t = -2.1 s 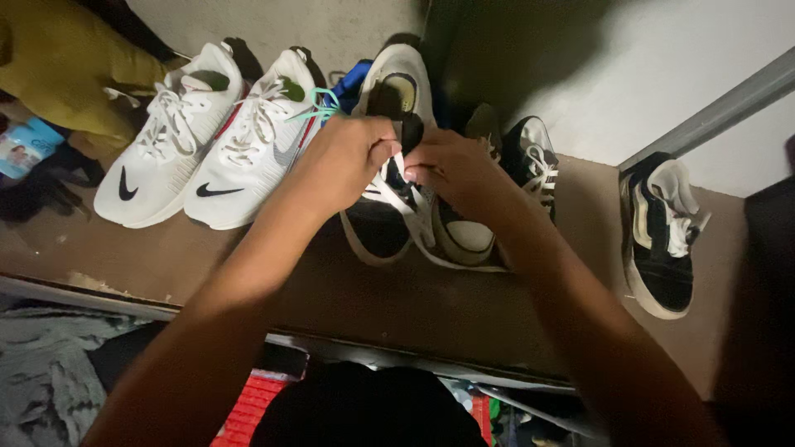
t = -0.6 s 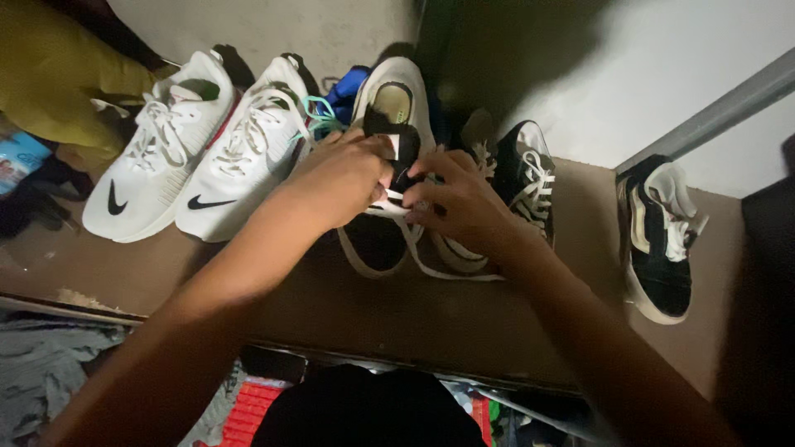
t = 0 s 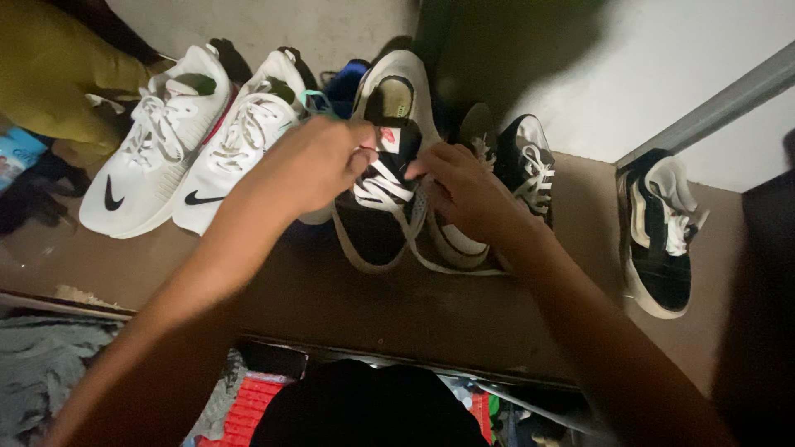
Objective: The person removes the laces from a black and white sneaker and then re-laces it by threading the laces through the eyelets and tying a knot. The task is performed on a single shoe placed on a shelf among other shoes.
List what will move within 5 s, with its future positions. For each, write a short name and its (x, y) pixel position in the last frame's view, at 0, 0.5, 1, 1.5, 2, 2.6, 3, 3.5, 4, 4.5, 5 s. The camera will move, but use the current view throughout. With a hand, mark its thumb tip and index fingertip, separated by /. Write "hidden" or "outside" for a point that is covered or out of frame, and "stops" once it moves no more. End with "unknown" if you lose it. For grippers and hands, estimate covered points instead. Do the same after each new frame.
black and white sneaker with red tongue label: (385, 163) (386, 164) (401, 170) (397, 167) (396, 169) (402, 173) (388, 169) (393, 173) stops
white shoelace: (386, 187) (384, 189) (364, 184) (437, 225) (425, 226) (439, 204) (384, 209) (398, 196) (395, 204) (388, 203) (404, 204)
left hand: (369, 155)/(368, 153) (347, 159)/(343, 154) (212, 135)/(214, 126) (405, 331)/(431, 325) (393, 205)/(411, 186) (381, 177)/(400, 175) (354, 198)/(362, 184) (371, 212)/(365, 194) (370, 210)/(366, 192) (373, 216)/(355, 195) (367, 201)/(363, 188)
right hand: (421, 189)/(413, 179) (419, 195)/(417, 191) (433, 198)/(429, 192) (429, 185)/(434, 200) (434, 199)/(436, 209) (475, 162)/(481, 146) (397, 230)/(399, 208) (417, 163)/(414, 182) (422, 171)/(414, 170) (400, 201)/(403, 198) (449, 182)/(450, 175)

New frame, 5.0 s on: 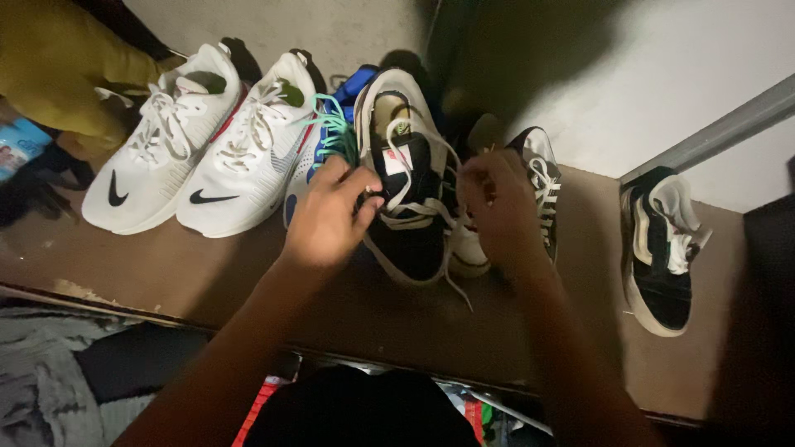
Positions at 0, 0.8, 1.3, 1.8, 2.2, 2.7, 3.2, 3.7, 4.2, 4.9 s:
white shoelace: (411, 207) (440, 198) (411, 205) (415, 207) (405, 210) (415, 203) (413, 200) (421, 208) (413, 213) (413, 209)
left hand: (375, 204)/(371, 191) (410, 195)/(415, 194) (381, 186)/(393, 177) (383, 205)/(386, 197) (385, 211)/(389, 195) (385, 209)/(400, 189) (398, 202)/(402, 194) (393, 225)/(394, 222) (366, 199)/(373, 191) (385, 212)/(385, 188)
right hand: (458, 187)/(459, 180) (552, 152)/(552, 145) (417, 228)/(417, 217) (412, 240)/(414, 224) (425, 205)/(427, 197) (437, 214)/(446, 193) (418, 230)/(430, 205) (420, 250)/(418, 235) (432, 248)/(431, 227) (451, 200)/(451, 189)

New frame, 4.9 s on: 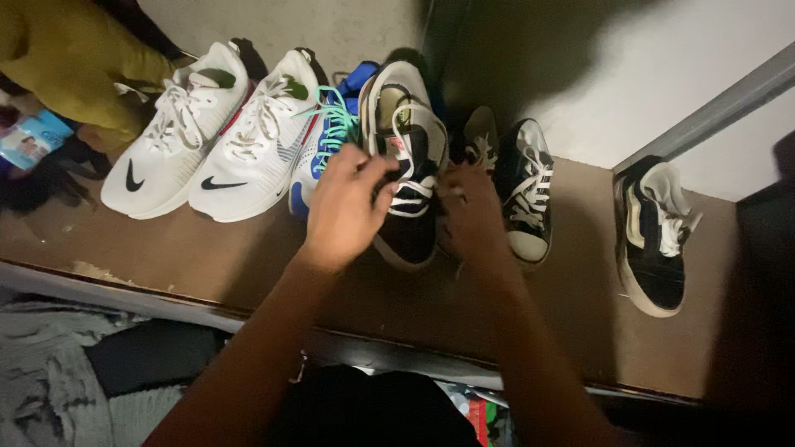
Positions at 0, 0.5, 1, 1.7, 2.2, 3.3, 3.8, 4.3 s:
black and white sneaker with red tongue label: (402, 166) (404, 165) (389, 164) (397, 165) (396, 162) (383, 167) (410, 170) (410, 169)
white shoelace: (414, 190) (424, 190) (384, 198) (409, 198) (410, 184) (408, 195) hidden hidden
left hand: (388, 188)/(388, 166) (384, 187)/(397, 177) (374, 160)/(369, 151) (373, 198)/(382, 183) (403, 176)/(397, 173) (351, 176)/(329, 136) (402, 227)/(384, 173) (403, 229)/(390, 178)
right hand: (450, 181)/(450, 171) (498, 153)/(501, 142) (405, 219)/(406, 208) (464, 201)/(468, 208) (427, 164)/(418, 159) (702, 269)/(668, 256) unknown

